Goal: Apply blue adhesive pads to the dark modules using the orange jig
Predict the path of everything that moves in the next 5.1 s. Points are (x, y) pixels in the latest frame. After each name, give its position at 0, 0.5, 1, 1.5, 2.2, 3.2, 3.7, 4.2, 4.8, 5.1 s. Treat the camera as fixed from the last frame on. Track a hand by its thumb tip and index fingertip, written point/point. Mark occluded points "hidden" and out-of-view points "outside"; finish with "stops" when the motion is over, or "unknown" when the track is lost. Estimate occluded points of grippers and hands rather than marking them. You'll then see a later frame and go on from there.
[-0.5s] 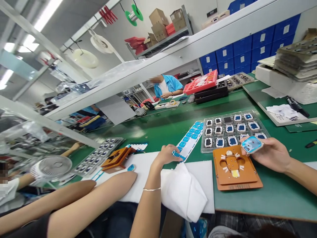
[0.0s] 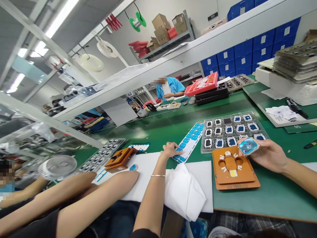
white-framed dark module: (248, 146) (248, 146) (250, 141) (228, 116) hidden (225, 120) stops
white-framed dark module: (218, 122) (218, 122) (218, 122) (218, 122) (216, 122) (235, 155) (228, 160) (228, 161) (231, 154) (232, 153)
blue adhesive pad: hidden (181, 146) (230, 165) (231, 165) (230, 164) (231, 165) (230, 162) (230, 162) hidden hidden
left hand: (185, 152)/(177, 149) (180, 151)/(182, 145) (233, 171)/(236, 160) (228, 172)/(232, 168) (229, 173)/(231, 170) (229, 173)/(231, 166) (231, 173)/(227, 155) (231, 174)/(230, 155) (185, 146)/(180, 145) (187, 147)/(182, 144)
right hand: (254, 143)/(243, 147) (254, 143)/(244, 149) (256, 140)/(242, 139) (228, 121)/(225, 113) (214, 122)/(213, 120) (243, 166)/(238, 156) (235, 170)/(230, 161) (235, 170)/(231, 159) (239, 160)/(238, 156) (239, 159)/(239, 156)

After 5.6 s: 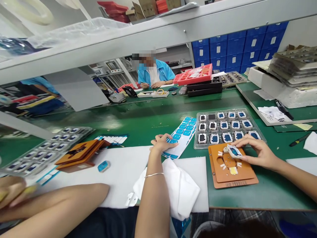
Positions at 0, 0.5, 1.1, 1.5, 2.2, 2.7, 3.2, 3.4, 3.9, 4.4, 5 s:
white-framed dark module: (234, 151) (234, 151) (226, 125) (212, 117) stops
white-framed dark module: (213, 126) (213, 126) (213, 126) (213, 126) (212, 126) (232, 143) (246, 161) (247, 163) (237, 154) (231, 157) (229, 157)
blue adhesive pad: hidden (176, 141) (228, 161) (230, 160) (230, 161) (230, 162) (230, 160) (230, 160) (230, 161) (228, 159) (229, 158)
left hand: (180, 145)/(172, 141) (178, 142)/(176, 139) (231, 165)/(235, 158) (230, 169)/(233, 165) (230, 171)/(233, 164) (229, 173)/(233, 165) (230, 172)/(233, 163) (231, 172)/(232, 165) (228, 171)/(231, 166) (232, 170)/(225, 152) (232, 171)/(225, 152)
right hand: (238, 157)/(236, 149) (238, 156)/(235, 148) (229, 128)/(229, 124) (213, 118)/(214, 118) (209, 130)/(208, 126) (235, 135)/(228, 136) (247, 173)/(235, 159) (255, 178)/(239, 161) (243, 167)/(236, 154) (240, 164)/(233, 158) (236, 165)/(230, 158)

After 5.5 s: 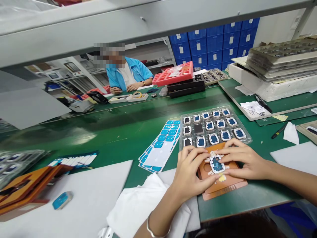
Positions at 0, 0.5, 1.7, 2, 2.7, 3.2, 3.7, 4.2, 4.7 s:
white-framed dark module: (216, 163) (217, 164) (223, 164) (224, 163) (224, 164) (224, 168) (224, 164) (225, 162) (228, 164)
left hand: (220, 175)/(213, 157) (218, 174)/(212, 163) (212, 168)/(219, 171) (221, 167)/(218, 157) (220, 168)/(222, 159) (222, 173)/(227, 166) (221, 173)/(223, 176) (184, 144)/(182, 140) (172, 141)/(166, 134)
right hand: (224, 171)/(217, 164) (224, 172)/(220, 168) (227, 180)/(218, 156) (229, 175)/(218, 156) (231, 176)/(219, 160) (232, 181)/(218, 161) (230, 181)/(221, 158) (233, 177)/(219, 154) (234, 177)/(220, 158)

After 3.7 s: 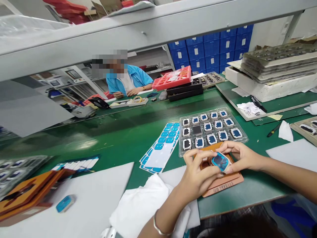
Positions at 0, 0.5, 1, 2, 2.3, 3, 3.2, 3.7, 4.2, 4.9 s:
white-framed dark module: (221, 162) (222, 160) (224, 162) (198, 127) (198, 128) stops
white-framed dark module: (186, 132) (186, 132) (186, 132) (186, 132) (186, 132) (191, 130) (209, 141) (220, 152) (216, 161) (214, 162)
blue adhesive pad: hidden hidden hidden hidden (161, 141) (217, 166) (216, 164) (216, 165) (214, 163) (214, 162)
white backing sheet of blue pads: (161, 148) (161, 148) (161, 146) (158, 148) (156, 150) (154, 151) stops
left hand: (218, 171)/(219, 173) (183, 145)/(181, 141) (172, 143)/(166, 136) (170, 144)/(165, 143) (165, 146)/(168, 140) (215, 174)/(218, 169) (218, 183)/(218, 167) (217, 183)/(216, 167) (216, 172)/(209, 155) (218, 172)/(210, 157)
right hand: (226, 177)/(218, 156) (228, 173)/(216, 153) (230, 174)/(217, 156) (196, 122)/(192, 119) (194, 122)/(192, 120) (189, 133)/(186, 128) (210, 140)/(207, 140) (225, 156)/(221, 151) (223, 167)/(219, 162) (220, 169)/(217, 164)

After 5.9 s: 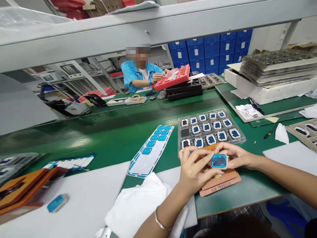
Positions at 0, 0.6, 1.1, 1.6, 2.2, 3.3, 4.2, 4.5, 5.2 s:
white-framed dark module: (219, 161) (224, 154) (222, 155) (225, 149) (187, 131) stops
white-framed dark module: (186, 144) (186, 144) (186, 144) (186, 144) (186, 144) (187, 144) (220, 156) (221, 157) (215, 161)
blue adhesive pad: hidden hidden hidden (156, 146) (139, 158) (138, 158) (213, 164) (213, 159) (212, 159)
left hand: (221, 167)/(215, 155) (187, 140)/(185, 137) (166, 149)/(155, 137) unknown
right hand: (227, 168)/(216, 154) (229, 162)/(219, 148) (229, 163)/(218, 149) (231, 154)/(220, 143) (187, 135)/(183, 128) (188, 152)/(182, 146) (225, 164)/(224, 160) (226, 160)/(222, 156) (221, 168)/(216, 158)

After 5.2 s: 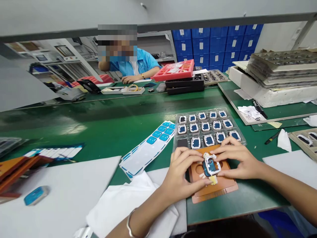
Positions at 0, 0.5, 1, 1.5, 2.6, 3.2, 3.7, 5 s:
white-framed dark module: (212, 165) (209, 166) (213, 169) (219, 162) (219, 166) (182, 141) (182, 144) (182, 144)
white-framed dark module: (183, 119) (183, 119) (183, 119) (183, 119) (183, 119) (183, 119) (182, 120) (216, 157)
blue adhesive pad: hidden hidden hidden hidden hidden (202, 170) (211, 172) (209, 170)
left hand: (211, 182)/(205, 164) (211, 179)/(206, 158) (215, 194)/(216, 156) (204, 175)/(209, 158) (165, 140)/(161, 139) (195, 173)/(200, 178) (201, 172)/(213, 171) (212, 201)/(212, 174)
right hand: (217, 175)/(214, 163) (213, 177)/(212, 170) (215, 184)/(214, 160) (225, 174)/(216, 155) (225, 177)/(216, 159) (187, 145)/(184, 136) (182, 125)/(180, 121) (222, 164)/(221, 164)

